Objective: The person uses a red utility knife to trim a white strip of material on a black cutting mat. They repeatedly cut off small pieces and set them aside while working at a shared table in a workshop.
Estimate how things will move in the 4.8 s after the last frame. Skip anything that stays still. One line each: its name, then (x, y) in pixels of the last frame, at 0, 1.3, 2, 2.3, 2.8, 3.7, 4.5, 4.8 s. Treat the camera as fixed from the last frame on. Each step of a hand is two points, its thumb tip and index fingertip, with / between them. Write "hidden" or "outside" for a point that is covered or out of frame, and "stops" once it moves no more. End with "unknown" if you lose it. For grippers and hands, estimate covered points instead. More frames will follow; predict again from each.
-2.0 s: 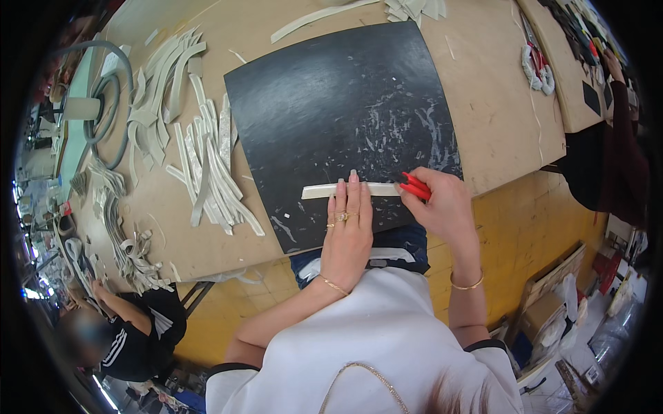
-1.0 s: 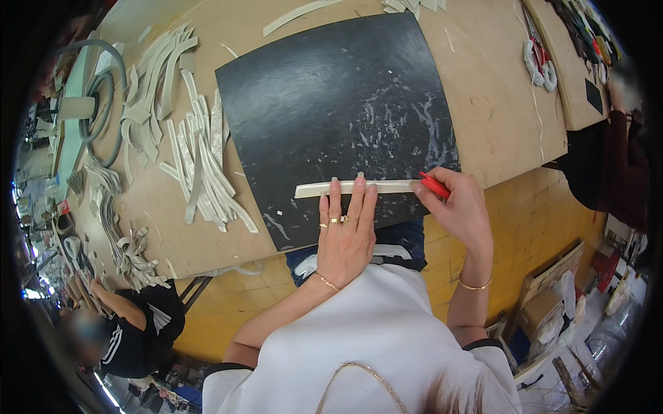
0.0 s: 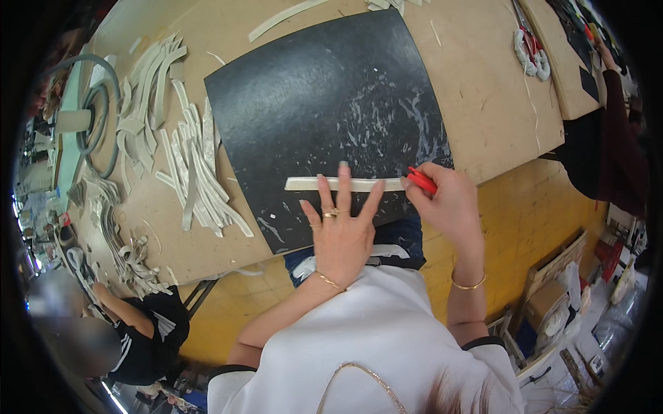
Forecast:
red thread snips: (421, 180) (427, 190) (422, 192) (419, 191) (391, 189) (365, 158) (386, 152) (382, 138)
white strip of material: (350, 184) (324, 163) (323, 164) (323, 163) (311, 168) (294, 165) (296, 186) (298, 183)
thin white tape: (395, 179) (396, 186) (394, 186) (394, 186) (372, 182) (353, 155) (362, 149) (364, 141)
left hand: (363, 220)/(381, 185) (370, 223)/(344, 171) (375, 216)/(352, 169) (381, 223)/(377, 178) (368, 229)/(365, 181) (361, 196)/(351, 154) (363, 186)/(353, 151) (361, 184)/(351, 148)
right hand: (405, 181)/(417, 186) (409, 190)/(421, 201) (407, 190)/(419, 199) (403, 190)/(417, 200) (387, 193)/(399, 195) (368, 167)/(378, 162) (388, 159)/(396, 157) (383, 146)/(391, 144)

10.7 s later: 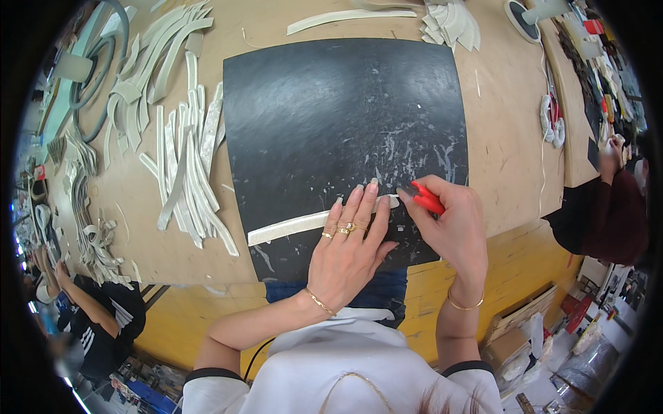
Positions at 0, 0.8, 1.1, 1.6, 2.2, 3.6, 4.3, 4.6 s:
red thread snips: (425, 198) (403, 244) (401, 244) (391, 247) (369, 235) (373, 233) (394, 242) (455, 255)
white strip of material: (320, 219) (296, 231) (296, 231) (288, 233) hidden (319, 209) (348, 195) (364, 188)
thin white tape: (395, 196) (397, 200) (395, 200) (396, 202) hidden (386, 188) (404, 204) (413, 212)
left hand: (387, 246)/(385, 199) (351, 218)/(384, 198) (351, 217)/(384, 197) (358, 218)/(385, 195) (335, 202)/(381, 191) (376, 180)/(365, 167) (369, 209)/(389, 194) (359, 190)/(371, 173)
right hand: (408, 195)/(420, 200) (409, 232)/(400, 208) (413, 234)/(401, 202) (408, 237)/(395, 205) (388, 232)/(388, 192) (396, 234)/(390, 195) (400, 250)/(398, 208) (438, 262)/(450, 229)

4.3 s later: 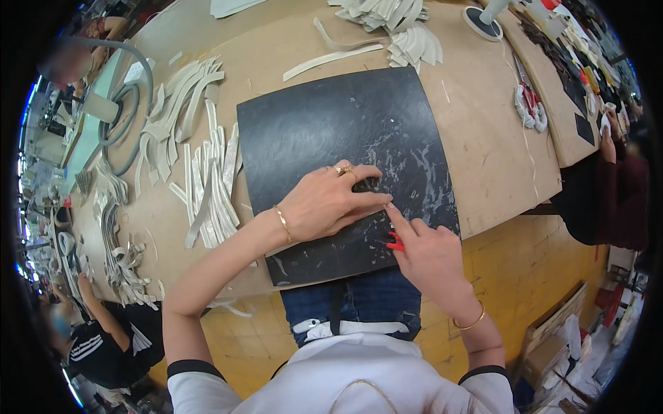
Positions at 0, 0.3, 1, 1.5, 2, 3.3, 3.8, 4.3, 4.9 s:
red thread snips: (394, 241) (453, 246) (417, 141) (361, 153) (364, 218) (356, 189) (368, 206) (363, 212) (359, 215)
white strip of material: (346, 202) (358, 194) (335, 202) (368, 221) (349, 225) (352, 231) (345, 225) stops
thin white tape: (396, 204) (405, 209) (353, 137) (337, 172) (336, 209) (328, 199) (333, 206) stops
left hand: (366, 212)/(380, 196) (355, 196)/(362, 180) (352, 242)/(329, 185) (340, 224)/(328, 187) (338, 245)/(324, 214) (318, 209)/(313, 202) (318, 210)/(313, 204) (315, 222)/(316, 210) (316, 231)/(321, 209)
right hand: (401, 249)/(392, 209) (438, 254)/(444, 223) (397, 147)/(405, 126) (340, 156)/(372, 164) (351, 218)/(366, 217) (325, 186)/(359, 204) (345, 210)/(367, 215) (344, 214)/(365, 221) (344, 215)/(360, 218)

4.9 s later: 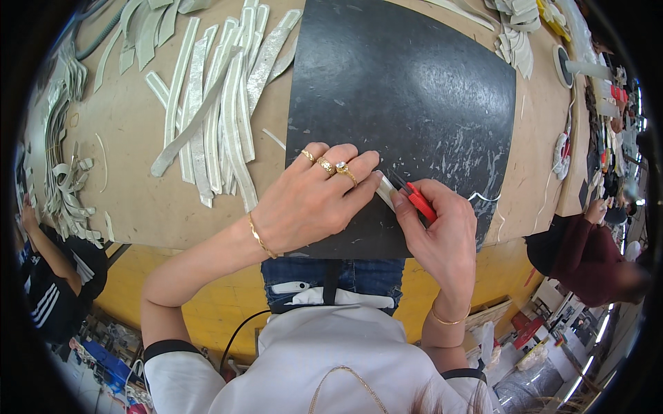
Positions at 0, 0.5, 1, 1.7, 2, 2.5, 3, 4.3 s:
red thread snips: (414, 198) (475, 262) (444, 216) (419, 186) (418, 187) (465, 213) (419, 227) (446, 251)
white strip of material: (394, 201) (412, 220) (409, 215) (414, 222) (413, 222) (411, 222) (394, 219) (388, 213)
thin white tape: (386, 180) (422, 217) (407, 200) (415, 209) (414, 209) (440, 229) (391, 208) (415, 228)
left hand: (351, 196)/(373, 175) (350, 195)/(363, 180) (346, 203)/(372, 177) (344, 203)/(378, 174) (346, 207)/(375, 172) (347, 212)/(370, 173) (357, 256)/(374, 208) (371, 239)/(366, 188)
right hand: (398, 193)/(411, 200) (455, 257)/(463, 264) (429, 212)/(442, 196) (424, 192)/(431, 181) (423, 194)/(430, 183) (443, 216)/(457, 207) (404, 229)/(421, 218) (422, 245)/(437, 259)

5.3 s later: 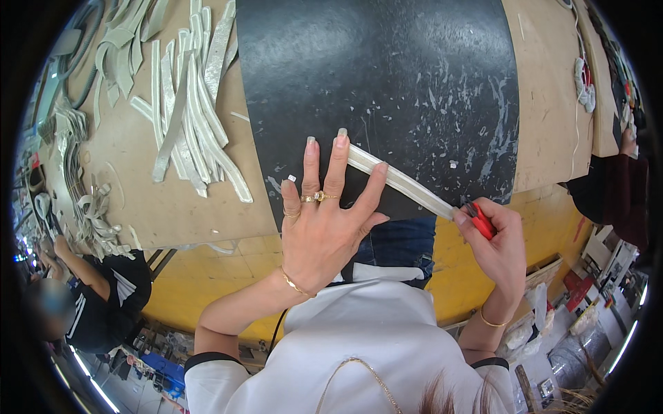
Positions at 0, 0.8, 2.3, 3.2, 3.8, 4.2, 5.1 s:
red thread snips: (480, 220) (501, 218) (493, 227) (498, 238) (498, 234) stops
white strip of material: (399, 181) (380, 151) (377, 153) (380, 153) (381, 154) (378, 154) (376, 155)
thin white tape: (440, 200) (464, 200) (460, 208) stops
left hand: (382, 216)/(378, 167) (373, 210)/(357, 127) (398, 249)/(401, 171) (397, 258)/(407, 178) (412, 238)/(396, 160) (410, 243)/(412, 178) (406, 249)/(415, 177)
right hand: (457, 215)/(473, 229) (477, 212)/(486, 224) (472, 219)/(483, 231) (478, 233)/(481, 242) (476, 227)/(479, 235) unknown

